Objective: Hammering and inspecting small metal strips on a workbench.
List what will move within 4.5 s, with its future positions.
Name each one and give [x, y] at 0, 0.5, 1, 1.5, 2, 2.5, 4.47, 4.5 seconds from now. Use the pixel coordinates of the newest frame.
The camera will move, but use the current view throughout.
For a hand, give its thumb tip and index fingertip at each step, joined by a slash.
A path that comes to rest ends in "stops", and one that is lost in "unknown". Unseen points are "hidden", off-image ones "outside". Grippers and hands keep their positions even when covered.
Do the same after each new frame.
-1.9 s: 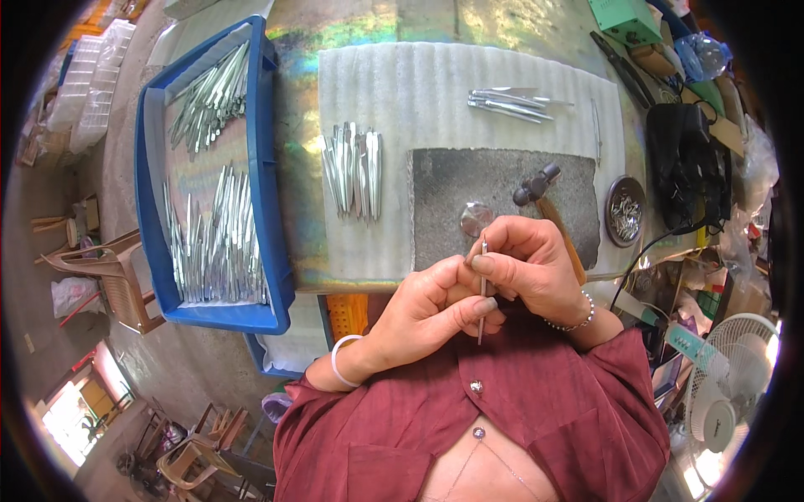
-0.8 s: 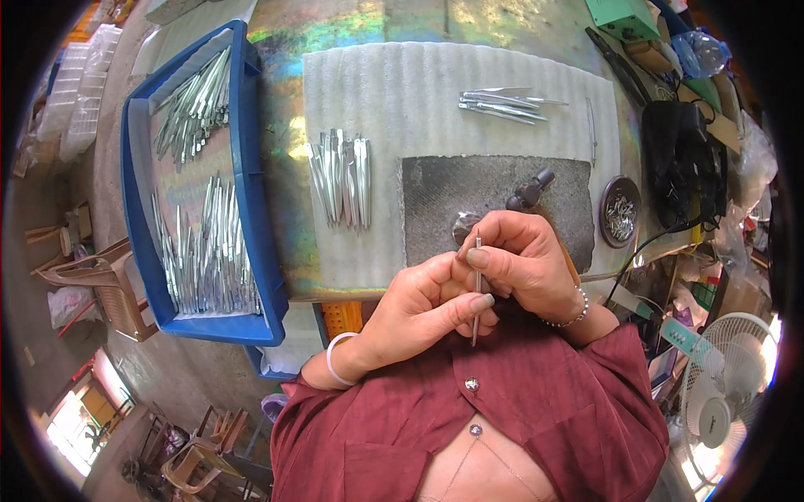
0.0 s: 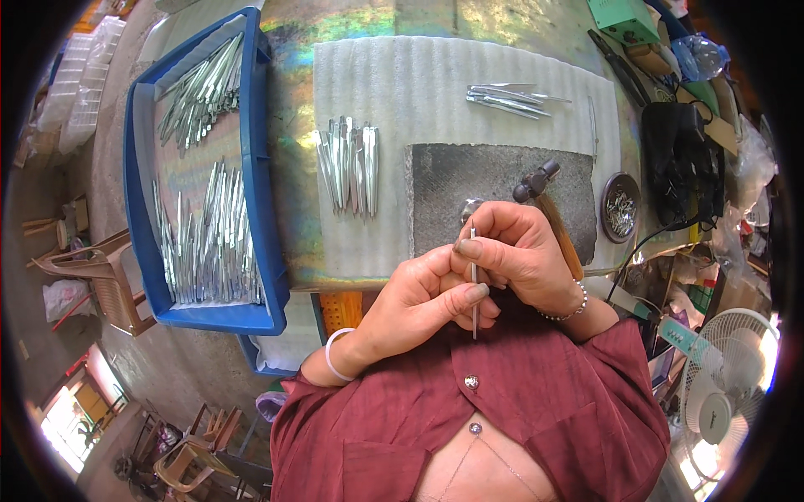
ball-peen hammer with wooden handle: [546, 202] [546, 202] [546, 202] [545, 206] [598, 226] [628, 197] [602, 223] [594, 228]
slim silver metal strip: [474, 281] [414, 252] hidden hidden hidden hidden hidden hidden
slim silver metal strip: hidden hidden hidden hidden [516, 43] [403, 204] [491, 227] [491, 228]
left hand: [478, 286]/[484, 280] [403, 265]/[411, 239] [357, 149]/[349, 133] [498, 80]/[489, 69] [506, 56]/[488, 50] [403, 212]/[394, 200] [497, 239]/[511, 238] [496, 234]/[512, 236]
right hand: [471, 243]/[468, 248] [471, 226]/[461, 225] [518, 256]/[518, 238] [552, 236]/[560, 199] [592, 240]/[598, 220] [617, 211]/[628, 211] [573, 245]/[570, 243] [553, 254]/[552, 249]

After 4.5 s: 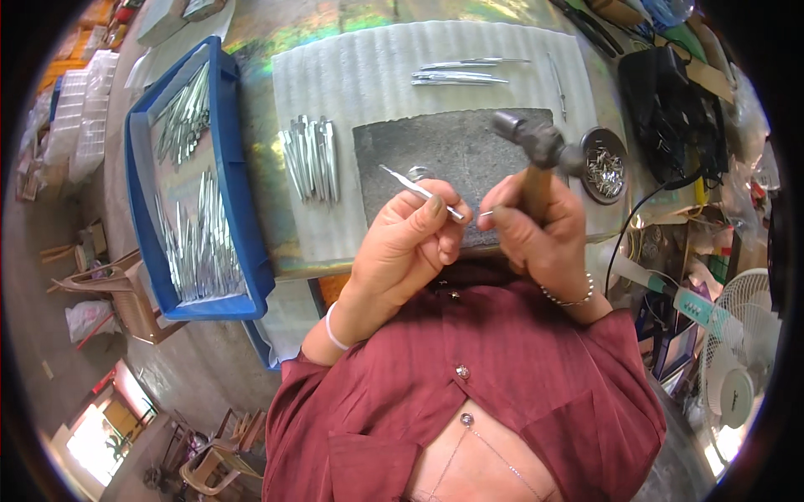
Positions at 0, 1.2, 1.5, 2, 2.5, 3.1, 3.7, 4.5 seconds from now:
ball-peen hammer with wooden handle: [538, 176] [504, 150] [496, 162] [499, 160] [489, 159] [439, 203] [486, 239] [476, 236]
slim silver metal strip: [421, 192] [346, 187] [357, 184] [365, 193] [413, 221] [447, 208] [441, 204] [439, 203]
left hand: [425, 197]/[447, 197] [365, 190]/[380, 181] [402, 191]/[402, 184] [408, 196]/[409, 192] [410, 201]/[419, 191] [423, 210]/[425, 195] [420, 203]/[425, 196] [420, 203]/[421, 198]
right hand: [497, 211]/[496, 207] [494, 180]/[492, 145] [479, 185]/[477, 165] [479, 189]/[479, 174] [475, 194]/[476, 173] [462, 247]/[441, 207] [536, 274]/[516, 226] [528, 274]/[511, 221]

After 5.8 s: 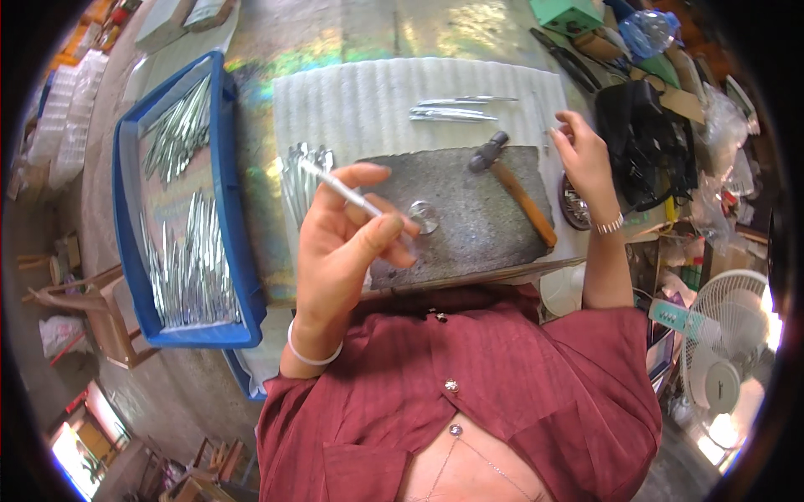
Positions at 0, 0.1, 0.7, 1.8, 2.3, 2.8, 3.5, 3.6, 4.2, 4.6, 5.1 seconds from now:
slim silver metal strip: [356, 198] [370, 220] [420, 220] [463, 245] [443, 265] [440, 263] [466, 257] [468, 253] [400, 230] [467, 249] [445, 278]
pointed metal compass leg with thumbscrew: [549, 141] [549, 141] [543, 186] [472, 245] [450, 270] [449, 270] [467, 271] [469, 268] [547, 128] [540, 123] [540, 123]
left hand: [386, 208]/[381, 175] [391, 224]/[382, 187] [424, 246]/[432, 221] [453, 269]/[449, 260] [450, 257]/[444, 254] [451, 236]/[440, 242] [483, 231]/[465, 245] [487, 229]/[468, 242] [381, 223]/[380, 209] [417, 246]/[413, 242] [449, 291]/[442, 289]
right hand: [554, 132]/[558, 116] [547, 122]/[555, 107] [542, 189]/[541, 188] [455, 260]/[463, 244] [450, 207]/[459, 225] [445, 197]/[455, 214] [485, 194]/[489, 215] [488, 194]/[492, 214] [550, 97]/[554, 93] [480, 262]/[470, 235] [445, 252]/[441, 254]

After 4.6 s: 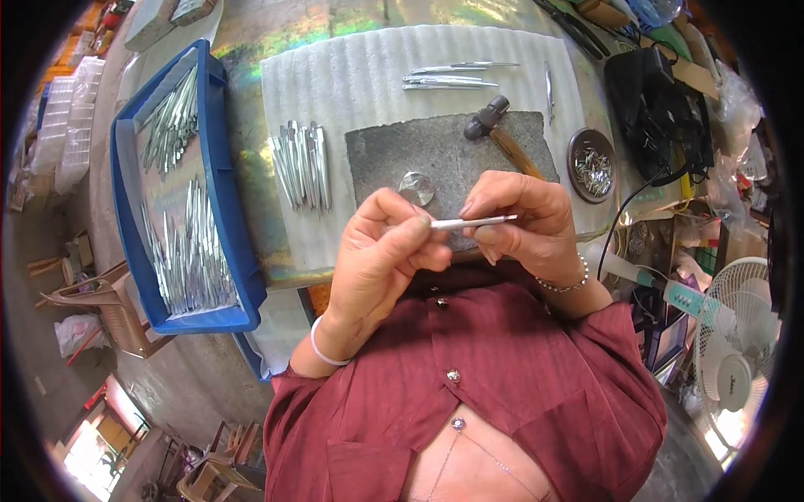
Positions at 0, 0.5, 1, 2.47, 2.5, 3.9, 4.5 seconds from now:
slim silver metal strip: [462, 223] [441, 255] [432, 248] [416, 250] [416, 251] [426, 259] [437, 231]
left hand: [408, 220]/[405, 216] [446, 269]/[439, 266] [441, 258]/[447, 248] [429, 263]/[424, 255] [430, 265]/[420, 257] [447, 282]/[414, 270] [443, 269]/[424, 240]
right hand: [477, 238]/[465, 207] [439, 226]/[436, 228] [427, 217]/[426, 218] [411, 211]/[408, 212] [412, 211]/[410, 213] [438, 216]/[423, 223] [454, 194]/[437, 201]

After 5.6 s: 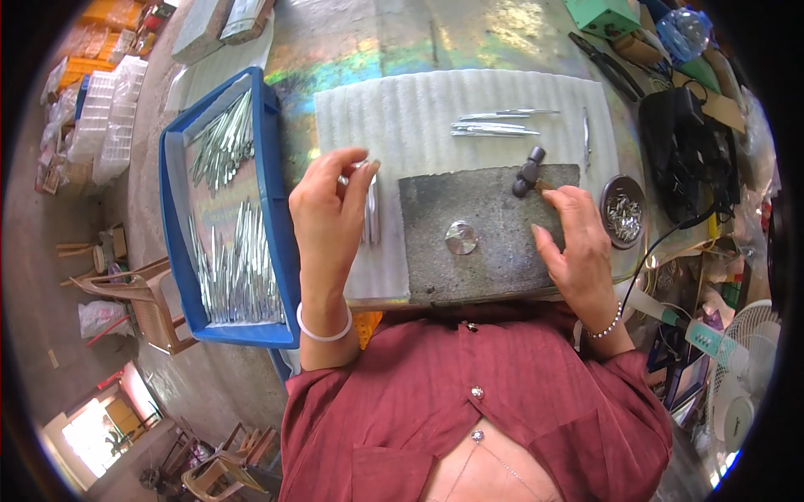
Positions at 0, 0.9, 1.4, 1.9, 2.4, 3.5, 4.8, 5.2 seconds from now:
ball-peen hammer with wooden handle: [539, 183] [627, 196] [629, 184] [639, 187] [652, 193] [516, 222] [479, 218] [484, 215]
slim silver metal strip: hidden [500, 67] [408, 242] [402, 237] [386, 243] [424, 252] [381, 244] [400, 237]
tiny metal pin: hidden hidden hidden hidden [624, 208] [476, 282] hidden hidden
left hand: [370, 168]/[362, 161] [466, 75]/[457, 70] [384, 249]/[383, 244] [412, 239]/[412, 230] [421, 244]/[420, 238] [446, 266]/[454, 260] [411, 254]/[415, 248] [444, 247]/[443, 239]
right hand: [547, 229]/[553, 193] [620, 213]/[626, 202] [619, 202]/[629, 201] [628, 203]/[631, 206] [629, 211]/[629, 209] [485, 286]/[493, 268] [478, 256]/[474, 217] [478, 244]/[489, 215]

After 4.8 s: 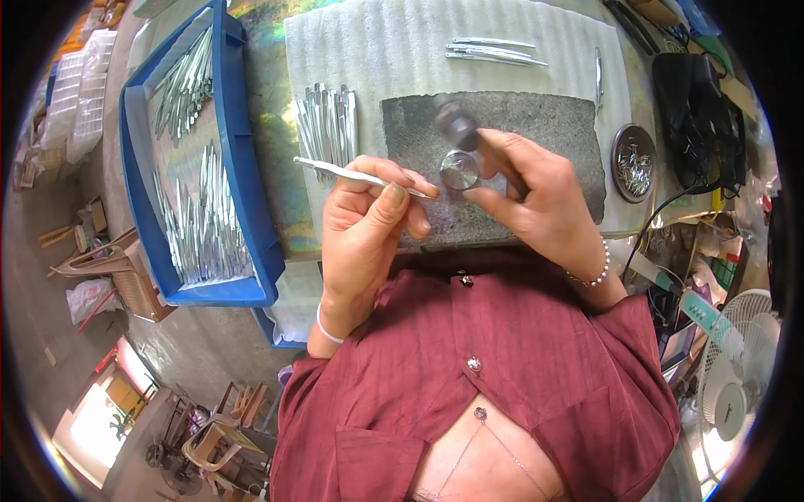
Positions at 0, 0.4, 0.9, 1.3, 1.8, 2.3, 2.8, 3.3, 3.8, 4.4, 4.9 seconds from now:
ball-peen hammer with wooden handle: [484, 148] [490, 144] [530, 145] [524, 147] [525, 146] [524, 152] [504, 219] [564, 209] [566, 244] [690, 366] [590, 268]
slim silver metal strip: [362, 177] [385, 169] [395, 176] [398, 176] [398, 174] [472, 205] [478, 200] [484, 195] [486, 193] stops
left hand: [399, 189]/[405, 182] [440, 181]/[439, 172] [443, 181]/[447, 174] [442, 177]/[444, 172] [444, 179]/[444, 172] [443, 190]/[465, 175] [470, 215]/[470, 195] [455, 192]/[464, 180] [459, 188]/[465, 182] [462, 188]/[466, 184] [453, 185]/[467, 183]
right hand: [480, 194]/[477, 147] [481, 180]/[495, 146] [506, 183]/[512, 172] [504, 184]/[510, 173] [502, 184]/[508, 173] [512, 205]/[517, 147] [497, 251]/[493, 222] [556, 261]/[565, 200] [575, 284]/[573, 237] [616, 333]/[630, 300] [614, 338]/[622, 301]

